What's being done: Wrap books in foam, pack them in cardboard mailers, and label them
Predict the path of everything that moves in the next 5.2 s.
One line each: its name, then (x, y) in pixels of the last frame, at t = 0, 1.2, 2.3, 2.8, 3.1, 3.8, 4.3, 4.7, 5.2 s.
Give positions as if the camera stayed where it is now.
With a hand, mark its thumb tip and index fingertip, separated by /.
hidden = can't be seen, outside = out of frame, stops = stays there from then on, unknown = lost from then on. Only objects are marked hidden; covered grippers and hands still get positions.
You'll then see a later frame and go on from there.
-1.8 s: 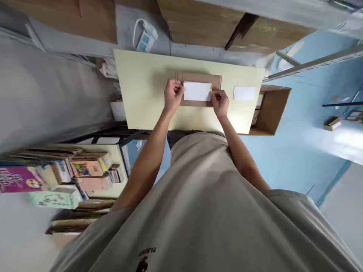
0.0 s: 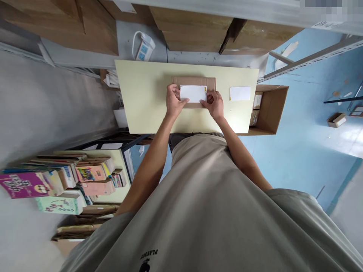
white shipping label: (193, 94) (190, 94) (205, 106) (219, 130) (237, 126) hidden hidden hidden hidden
small sealed cardboard parcel: (194, 91) (194, 91) (207, 118) (220, 141) (239, 138) (287, 127) (264, 109) (253, 97) (256, 99)
left hand: (192, 94)/(180, 83) (189, 112)/(182, 94) (190, 119)/(186, 115) (208, 143)/(204, 138) (225, 140)/(219, 134) (277, 128)/(280, 120) (259, 113)/(263, 104) (250, 105)/(250, 94) (253, 127)/(253, 121)
right hand: (199, 97)/(204, 95) (196, 106)/(195, 90) (223, 123)/(223, 113) (233, 142)/(231, 139) unknown

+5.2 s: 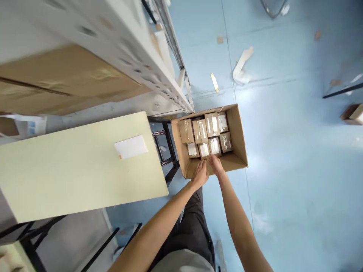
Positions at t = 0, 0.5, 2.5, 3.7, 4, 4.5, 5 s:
left hand: (207, 170)/(209, 158) (142, 228)/(150, 211) outside outside outside outside outside
right hand: (210, 150)/(208, 153) (152, 226)/(165, 201) outside outside outside outside outside

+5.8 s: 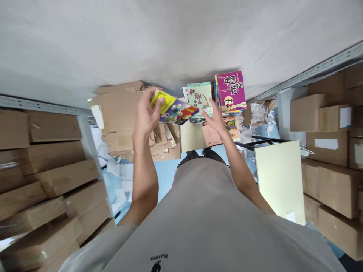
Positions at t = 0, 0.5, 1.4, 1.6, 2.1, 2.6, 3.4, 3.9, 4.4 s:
yellow and purple cartoon book: (174, 108) (209, 104) (153, 108) (153, 108) (153, 108) (169, 101) (28, 89) hidden hidden
flattened brown cardboard mailer: (116, 116) (116, 116) (116, 116) (116, 116) (116, 116) (117, 119) (120, 126) (119, 112) (118, 114)
left hand: (164, 98)/(162, 91) (192, 114)/(187, 109) (145, 128)/(142, 120) (142, 127)/(141, 121) (145, 126)/(143, 121) unknown
right hand: (199, 110)/(204, 100) (215, 119)/(213, 117) (157, 115)/(162, 116) (157, 115)/(162, 115) (158, 114)/(162, 114) (175, 112)/(175, 110) (110, 103)/(104, 89) unknown

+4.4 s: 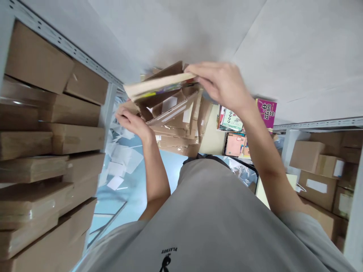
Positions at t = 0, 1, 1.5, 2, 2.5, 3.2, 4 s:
yellow and purple cartoon book: hidden (297, 170) (312, 217) (320, 237) (327, 235) (324, 236) (328, 236)

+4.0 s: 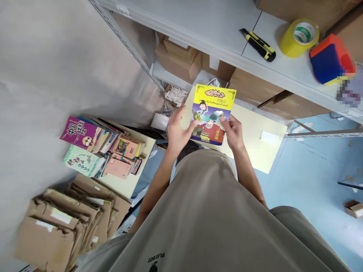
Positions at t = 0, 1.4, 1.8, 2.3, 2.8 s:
yellow and purple cartoon book: (212, 115) (215, 119) (207, 124) (205, 126) (199, 124)
left hand: (201, 121)/(194, 109) (202, 126)/(202, 123) (197, 125)/(192, 121) (192, 125)/(182, 120) (189, 122)/(186, 125)
right hand: (220, 117)/(215, 114) (223, 116)/(218, 114) (218, 124)/(220, 121) (216, 126)/(216, 119) (212, 123)/(213, 124)

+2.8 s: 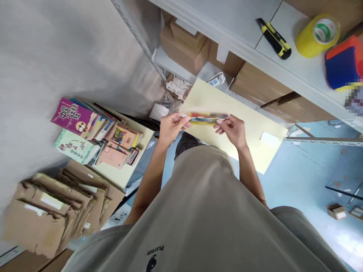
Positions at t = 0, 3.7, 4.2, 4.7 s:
yellow and purple cartoon book: (203, 119) hidden (201, 99) (201, 99)
white foam sheet: hidden (180, 118) (172, 105) (153, 98)
right hand: (217, 120)/(217, 121) (193, 110)/(195, 109) (175, 112)/(177, 113) (158, 110)/(156, 113)

